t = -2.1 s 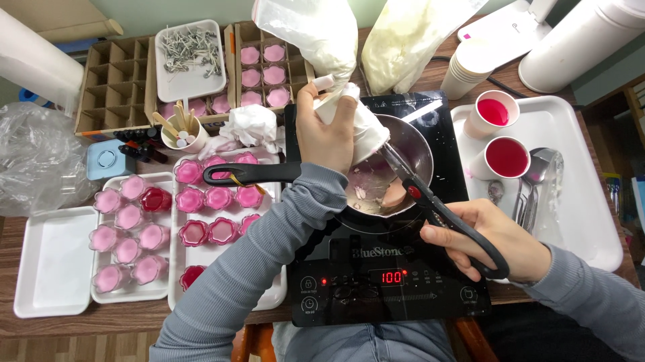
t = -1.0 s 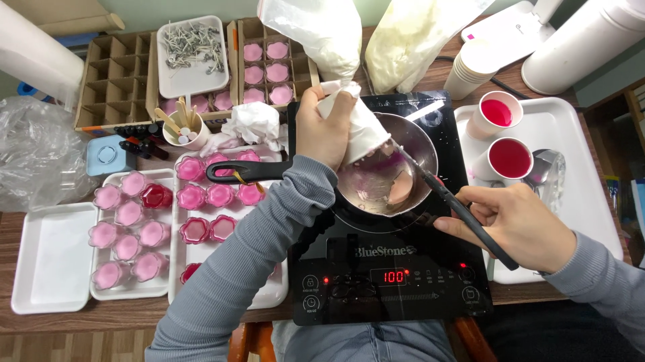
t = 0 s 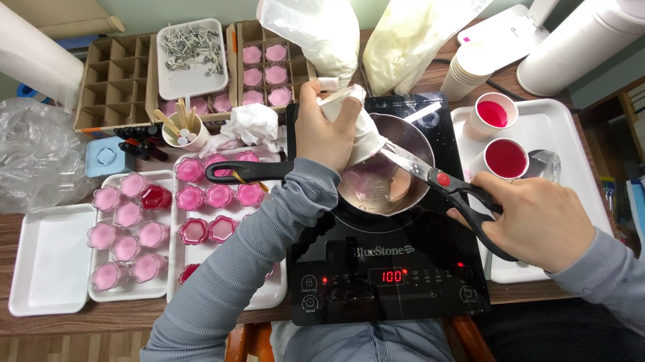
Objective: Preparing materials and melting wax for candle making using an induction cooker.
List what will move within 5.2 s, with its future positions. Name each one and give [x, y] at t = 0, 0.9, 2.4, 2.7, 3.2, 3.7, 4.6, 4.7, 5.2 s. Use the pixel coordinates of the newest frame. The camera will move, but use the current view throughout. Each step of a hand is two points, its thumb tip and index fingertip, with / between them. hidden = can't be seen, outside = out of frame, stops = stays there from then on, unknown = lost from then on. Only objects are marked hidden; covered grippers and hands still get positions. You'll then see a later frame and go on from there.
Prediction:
black scissors with red pivot: [450, 187] [446, 199] [451, 185] [442, 176] [438, 162] [422, 176] [426, 204] stops
left hand: [359, 92]/[335, 87] [356, 93]/[335, 89] [317, 75]/[349, 95] [316, 73]/[346, 94] [316, 76]/[330, 93] [326, 97]/[323, 102] [324, 97]/[318, 98] [324, 99]/[318, 99] [324, 93]/[320, 96]
right hand: [450, 216]/[475, 184] [431, 227]/[458, 221] [446, 224]/[464, 201] [435, 210]/[469, 181] [467, 190]/[466, 153] [417, 208]/[443, 178] [421, 231]/[422, 235] [418, 230]/[422, 239] [419, 234]/[426, 226]

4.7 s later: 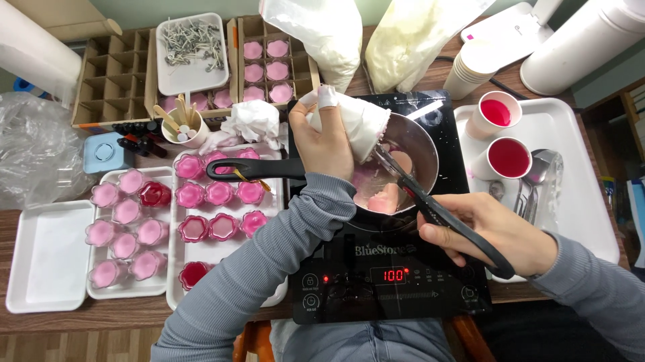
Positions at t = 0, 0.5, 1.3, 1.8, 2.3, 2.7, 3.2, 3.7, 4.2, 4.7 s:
white paper cup with peach wax: [361, 125] [363, 122] [356, 124] [364, 132] [365, 129] [367, 129] [373, 125] [369, 120] [374, 123] [377, 124]
black scissors with red pivot: [427, 203] [432, 204] [440, 175] [433, 179] [435, 180] [438, 180] [445, 198] [439, 199] [439, 200] [432, 199]
left hand: [326, 96]/[319, 96] [326, 90]/[322, 92] [331, 87]/[320, 90] [352, 93]/[327, 95] [354, 87]/[330, 88] [356, 88]/[332, 89] [364, 81]/[353, 81] [356, 75]/[350, 75] [368, 81]/[366, 79] [377, 89]/[374, 80]
right hand: [421, 230]/[424, 238] [421, 233]/[429, 226] [429, 209]/[462, 177] [421, 214]/[453, 176] [427, 211]/[459, 186] [435, 211]/[463, 191] [438, 231]/[445, 224] [445, 225]/[439, 236] [454, 221]/[439, 238] [434, 227]/[432, 241]

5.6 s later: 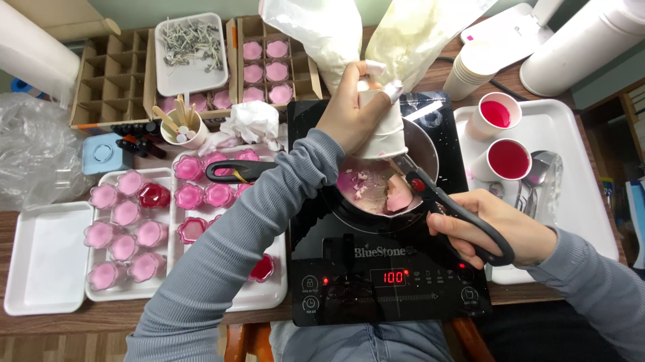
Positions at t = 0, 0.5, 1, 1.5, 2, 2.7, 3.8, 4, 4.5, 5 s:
white paper cup with peach wax: [382, 129] [367, 109] [367, 117] [369, 122] [375, 124] [376, 123] [389, 119] [383, 124] [367, 124] [362, 131]
black scissors with red pivot: [433, 198] [439, 199] [442, 198] [437, 207] [440, 207] [446, 208] [456, 205] [456, 204] [447, 192] [451, 173]
left hand: [395, 91]/[383, 74] [364, 65]/[353, 64] [369, 76]/[351, 65] [399, 118]/[368, 71] [403, 122]/[378, 80] [404, 121]/[376, 71] [412, 122]/[387, 60] [405, 127]/[378, 67] [397, 118]/[353, 72] [386, 118]/[342, 85]
right hand: [433, 221]/[439, 238] [442, 226]/[438, 236] [439, 232]/[451, 231] [439, 241]/[441, 244] [439, 237]/[446, 241] [438, 236]/[448, 234] [445, 231]/[460, 229] [447, 232]/[468, 223] [466, 217]/[475, 184] [481, 175]/[491, 155]

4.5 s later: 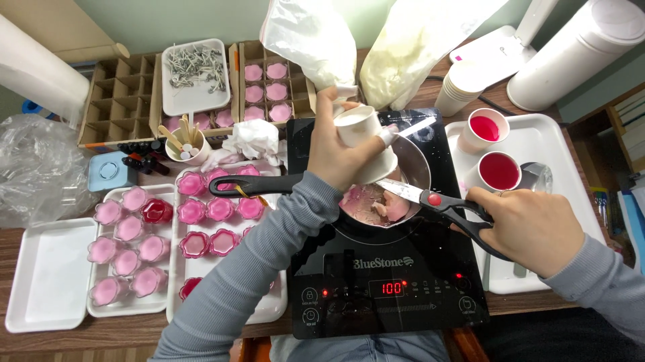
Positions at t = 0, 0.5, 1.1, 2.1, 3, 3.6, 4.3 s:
white paper cup with peach wax: [365, 141] [360, 148] [351, 152] [349, 158] [357, 182] [367, 162] [358, 158]
black scissors with red pivot: [443, 204] [446, 186] [449, 182] [433, 208] [412, 214] [420, 215] [420, 222]
left hand: [393, 135]/[351, 93] [383, 135]/[341, 105] [368, 133]/[333, 109] [318, 132]/[346, 129] [318, 155]/[374, 158] [332, 157]/[355, 132] [373, 184]/[354, 124]
right hand: [463, 229]/[470, 197] [475, 188]/[484, 168] [481, 198]/[478, 166] [436, 246]/[428, 246] [416, 252]/[410, 219] [423, 251]/[417, 220] [423, 254]/[415, 226]

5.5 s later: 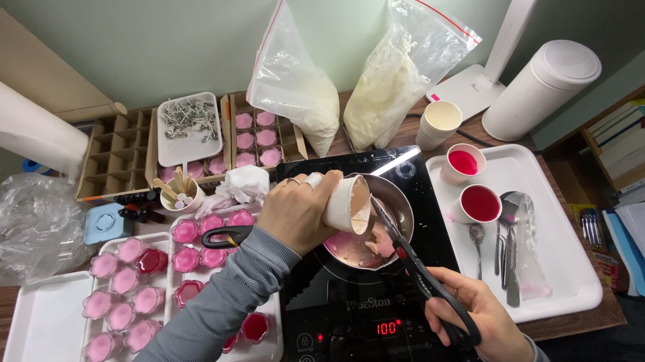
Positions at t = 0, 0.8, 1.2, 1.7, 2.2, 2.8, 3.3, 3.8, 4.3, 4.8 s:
white paper cup with peach wax: [346, 204] [458, 224] [530, 258] [521, 266] [514, 269] [498, 266] [370, 226] [351, 220] [354, 233] [351, 218]
black scissors with red pivot: [411, 261] [541, 258] [577, 253] [563, 258] [547, 274] stops
long slim metal spoon: [479, 249] [479, 249] [479, 249] [479, 249] [533, 237] [612, 298] [543, 259] [431, 248] [427, 252] [427, 218]
left hand: [343, 221]/[335, 176] [467, 259]/[458, 193] [538, 297]/[530, 233] [522, 301]/[517, 246] [507, 300]/[505, 249] [511, 303]/[501, 234] [377, 247]/[369, 198] [355, 242]/[352, 198] [373, 263]/[366, 214] [353, 245]/[349, 200]
right hand: [431, 297]/[414, 270] [541, 297]/[531, 267] [568, 279]/[581, 259] [555, 282]/[570, 265] [491, 278]/[506, 260] [575, 294]/[548, 286] [542, 251]/[518, 241] [446, 247]/[431, 234] [425, 250]/[413, 240] [448, 217]/[431, 200]

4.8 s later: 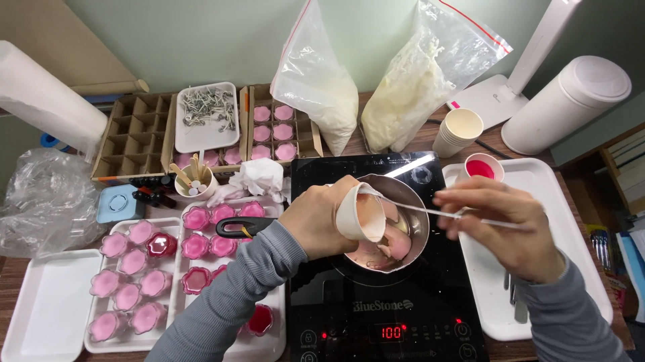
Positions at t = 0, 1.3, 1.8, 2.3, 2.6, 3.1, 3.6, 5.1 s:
white paper cup with peach wax: [360, 212] [362, 221] [369, 213] [377, 210] [374, 214] [376, 218] [376, 216] [380, 212]
long slim metal spoon: [443, 213] [394, 214] [403, 220] [403, 222] [401, 220] [399, 218] [397, 219] [403, 229]
left hand: [360, 239]/[359, 194] [352, 244]/[361, 200] [350, 206]/[360, 194] [371, 196]/[373, 185] [365, 204]/[375, 190] [366, 207]/[374, 197] [373, 206]/[372, 195] [369, 204]/[378, 182]
right hand: [460, 218]/[444, 199] [448, 217]/[408, 199] [417, 217]/[405, 223] [415, 223]/[404, 232] [418, 223]/[409, 212] [435, 217]/[414, 200] [425, 216]/[410, 202] [416, 230]/[413, 221]

